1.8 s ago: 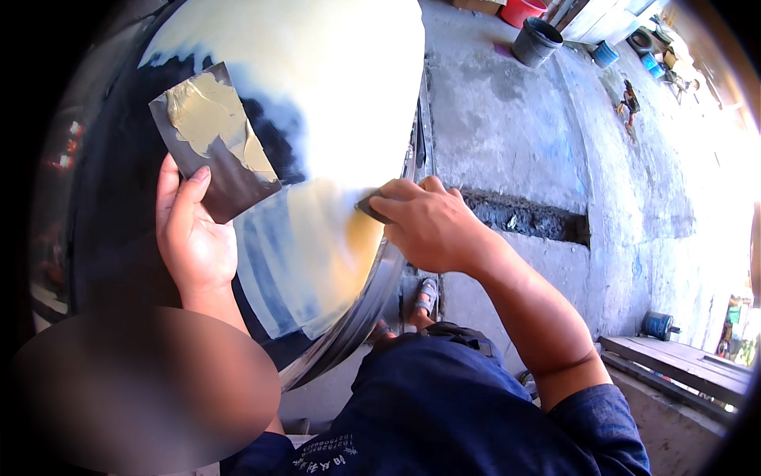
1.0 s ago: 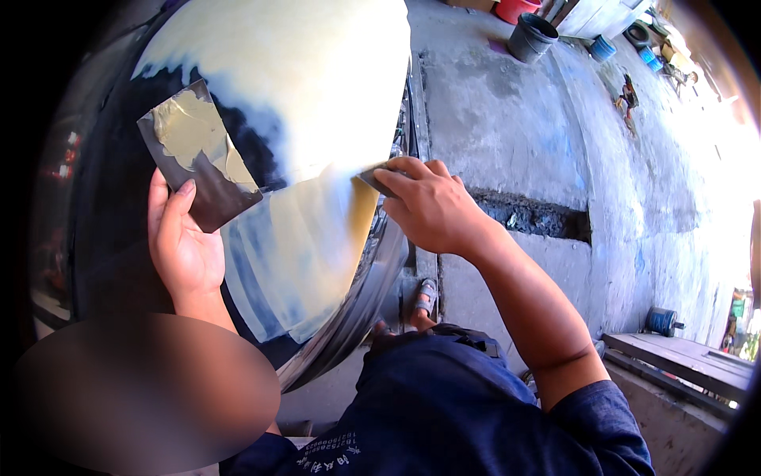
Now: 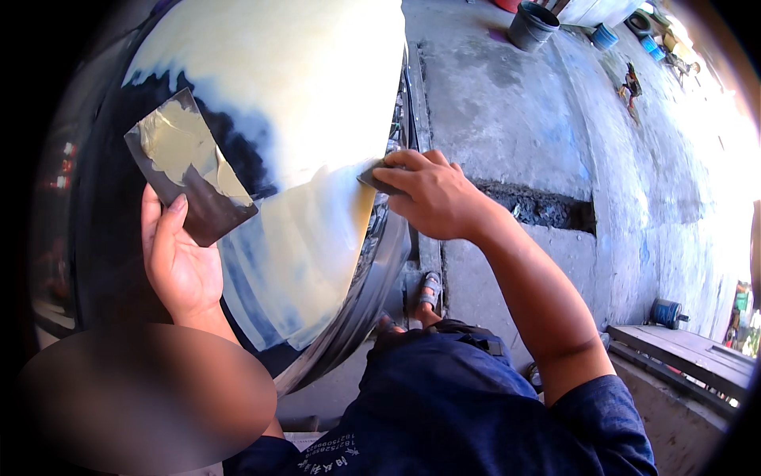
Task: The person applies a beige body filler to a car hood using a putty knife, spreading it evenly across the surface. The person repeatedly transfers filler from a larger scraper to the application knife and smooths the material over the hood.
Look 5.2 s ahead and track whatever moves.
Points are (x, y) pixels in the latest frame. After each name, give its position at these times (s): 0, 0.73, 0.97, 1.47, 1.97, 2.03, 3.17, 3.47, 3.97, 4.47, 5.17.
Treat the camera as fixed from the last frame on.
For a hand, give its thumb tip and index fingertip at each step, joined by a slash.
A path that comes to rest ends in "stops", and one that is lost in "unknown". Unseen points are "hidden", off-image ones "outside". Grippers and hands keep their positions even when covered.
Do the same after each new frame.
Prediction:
wide metal scraper loaded with beige filler: (190, 167) (252, 187) (218, 180) (204, 175) (197, 172) (196, 171) (190, 171) stops
thin metal putty knife: (380, 177) (323, 206) (400, 163) (337, 213) (360, 171) (351, 162) (352, 200) (365, 265) (369, 190) (398, 150) (359, 199)
left hand: (172, 202)/(172, 161) (232, 222)/(236, 168) (201, 224)/(200, 165) (184, 215)/(185, 159) (179, 211)/(177, 157) (180, 212)/(176, 158) (174, 212)/(174, 160) (174, 208)/(173, 161) (173, 216)/(168, 165) unknown
right hand: (397, 200)/(382, 174) (351, 256)/(320, 208) (401, 187)/(397, 147) (356, 240)/(341, 205) (374, 196)/(365, 164) (363, 189)/(352, 160) (368, 228)/(359, 193) (380, 295)/(360, 262) (383, 207)/(372, 180) (406, 165)/(400, 138) (371, 217)/(370, 191)

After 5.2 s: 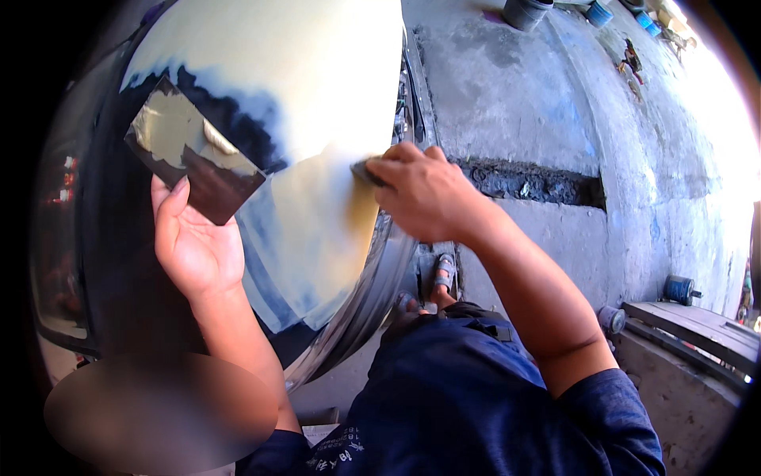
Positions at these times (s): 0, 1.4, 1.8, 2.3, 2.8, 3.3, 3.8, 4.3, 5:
wide metal scraper loaded with beige filler: (194, 151) (206, 148) (206, 150) (286, 166) (305, 265) (354, 348) (301, 383) (272, 397) (337, 414)
thin metal putty knife: (371, 173) (407, 185) (375, 183) (427, 237) (448, 241) (352, 286) (290, 324) (256, 343) (331, 364)
left hand: (174, 191)/(172, 143) (185, 183)/(181, 134) (184, 190)/(186, 139) (262, 201)/(261, 143) (283, 313)/(285, 237) (338, 375)/(345, 320) (298, 409)/(290, 355) (272, 420)/(256, 372) (320, 429)/(328, 390)
right hand: (384, 189)/(381, 165) (420, 211)/(411, 176) (393, 203)/(382, 173) (431, 284)/(421, 214) (470, 231)/(423, 198) (414, 125)/(395, 158) (371, 169)/(376, 198) (363, 233)/(367, 250) (374, 368)/(352, 357)

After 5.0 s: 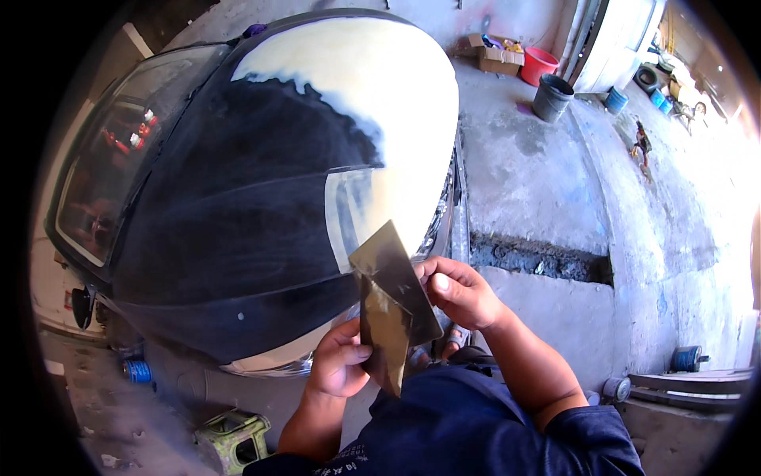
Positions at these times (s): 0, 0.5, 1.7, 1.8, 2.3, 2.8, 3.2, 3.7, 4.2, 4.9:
wide metal scraper loaded with beige filler: (383, 337) (393, 245) (550, 199) (534, 197) (528, 186) (546, 161) (503, 219) (465, 261) (463, 268) (469, 261)
thin metal putty knife: (397, 278) (512, 257) (607, 159) (591, 177) (540, 155) (551, 141) (532, 135) (407, 133) (361, 154) (354, 162)
left hand: (361, 351)/(382, 311) (389, 279)/(381, 234) (542, 204)/(541, 183) (531, 199)/(530, 176) (522, 191)/(516, 175) (555, 173)/(537, 159) (516, 231)/(491, 226) (476, 271)/(457, 268) (472, 281)/(454, 279) (479, 272)/(462, 269)
right hand: (431, 279)/(412, 280) (531, 260)/(526, 231) (625, 187)/(624, 168) (608, 201)/(602, 190) (564, 171)/(545, 160) (571, 158)/(558, 142) (546, 146)/(523, 130) (433, 125)/(399, 131) (379, 141)/(349, 153) (376, 146)/(347, 161)

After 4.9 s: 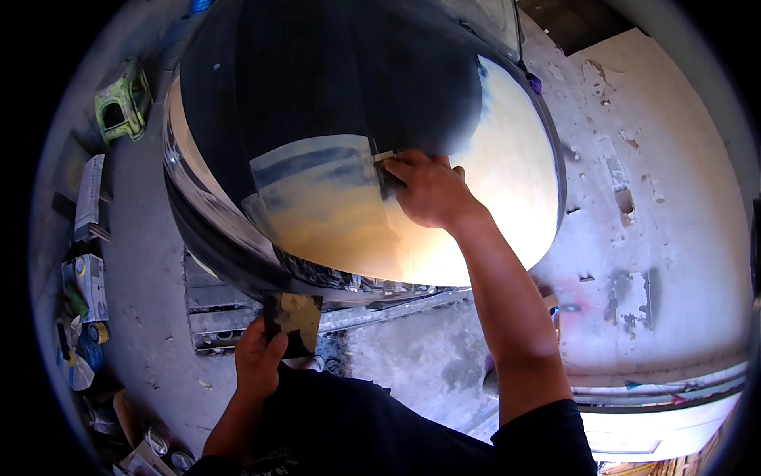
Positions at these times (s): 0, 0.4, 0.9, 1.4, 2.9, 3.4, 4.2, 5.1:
wide metal scraper loaded with beige filler: (293, 324) (296, 326) (305, 330) (312, 338) (312, 340) (310, 342) (313, 308) (279, 298)
thin metal putty knife: (389, 169) (390, 164) (394, 193) (399, 217) (418, 281) (421, 286) (381, 313) (406, 262)
left hand: (281, 338)/(282, 317) (285, 341)/(288, 323) (293, 343)/(294, 322) (299, 353)/(301, 331) (299, 354)/(298, 331) (300, 355)/(300, 333) (301, 325)/(298, 293) (262, 309)/(265, 280)
right hand: (411, 190)/(390, 163) (411, 184)/(389, 159) (417, 214)/(393, 187) (422, 245)/(401, 213) (420, 308)/(410, 278) (420, 315)/(414, 285) (386, 341)/(377, 310) (408, 295)/(399, 258)

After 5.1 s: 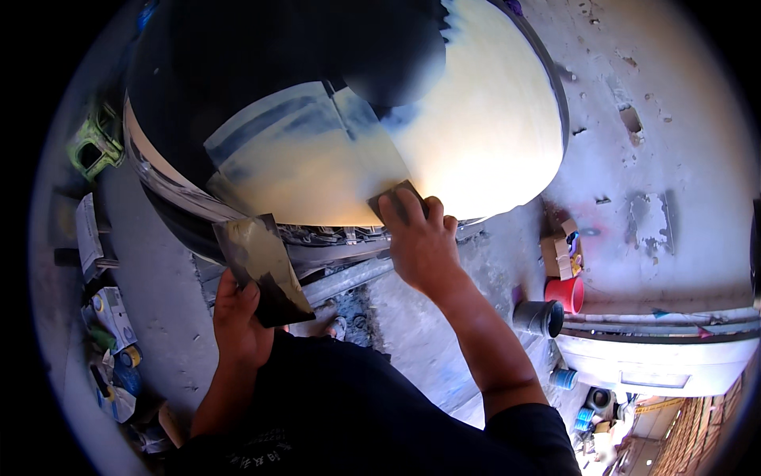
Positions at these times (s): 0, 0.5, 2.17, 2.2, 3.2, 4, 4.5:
wide metal scraper loaded with beige filler: (264, 270) (270, 279) (273, 274) (271, 273) (278, 239) (305, 226) (349, 250)
thin metal putty knife: (397, 203) (419, 218) (451, 210) (443, 211) (371, 247) (401, 267) (428, 271)
left hand: (248, 286)/(248, 256) (260, 297)/(256, 263) (260, 295)/(260, 257) (259, 294)/(258, 256) (260, 256)/(269, 218) (288, 242)/(292, 208) (343, 273)/(333, 231)
right hand: (406, 239)/(389, 201) (423, 247)/(409, 212) (443, 235)/(450, 201) (441, 235)/(449, 201) (361, 271)/(380, 233) (384, 288)/(406, 252) (422, 304)/(423, 274)

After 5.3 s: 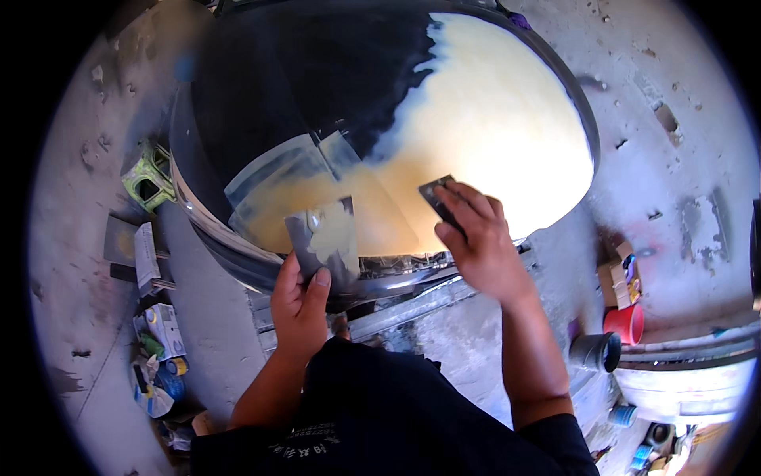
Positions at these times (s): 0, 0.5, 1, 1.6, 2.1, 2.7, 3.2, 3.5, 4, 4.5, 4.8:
wide metal scraper loaded with beige filler: (323, 243) (317, 286) (322, 283) (338, 296) (345, 303) (339, 306) (336, 305) (336, 300) (317, 278) (291, 288) (294, 282)
thin metal putty knife: (444, 202) (369, 123) (356, 132) (382, 164) (409, 195) (433, 245) (436, 259) (444, 268) (385, 285) (368, 109) (359, 147)
left hand: (322, 274)/(312, 240) (309, 301)/(306, 277) (315, 300)/(311, 278) (328, 312)/(326, 289) (336, 318)/(333, 294) (332, 321)/(330, 298) (327, 317)/(324, 294) (327, 313)/(323, 288) (308, 295)/(305, 259) (279, 299)/(276, 274) (286, 299)/(281, 272)
right hand: (443, 230)/(441, 193) (381, 130)/(376, 118) (369, 142)/(365, 130) (398, 179)/(391, 162) (423, 218)/(414, 195) (431, 271)/(429, 238) (432, 284)/(431, 254) (439, 293)/(441, 261) (393, 319)/(377, 284) (373, 119)/(373, 102) (368, 160)/(367, 144)

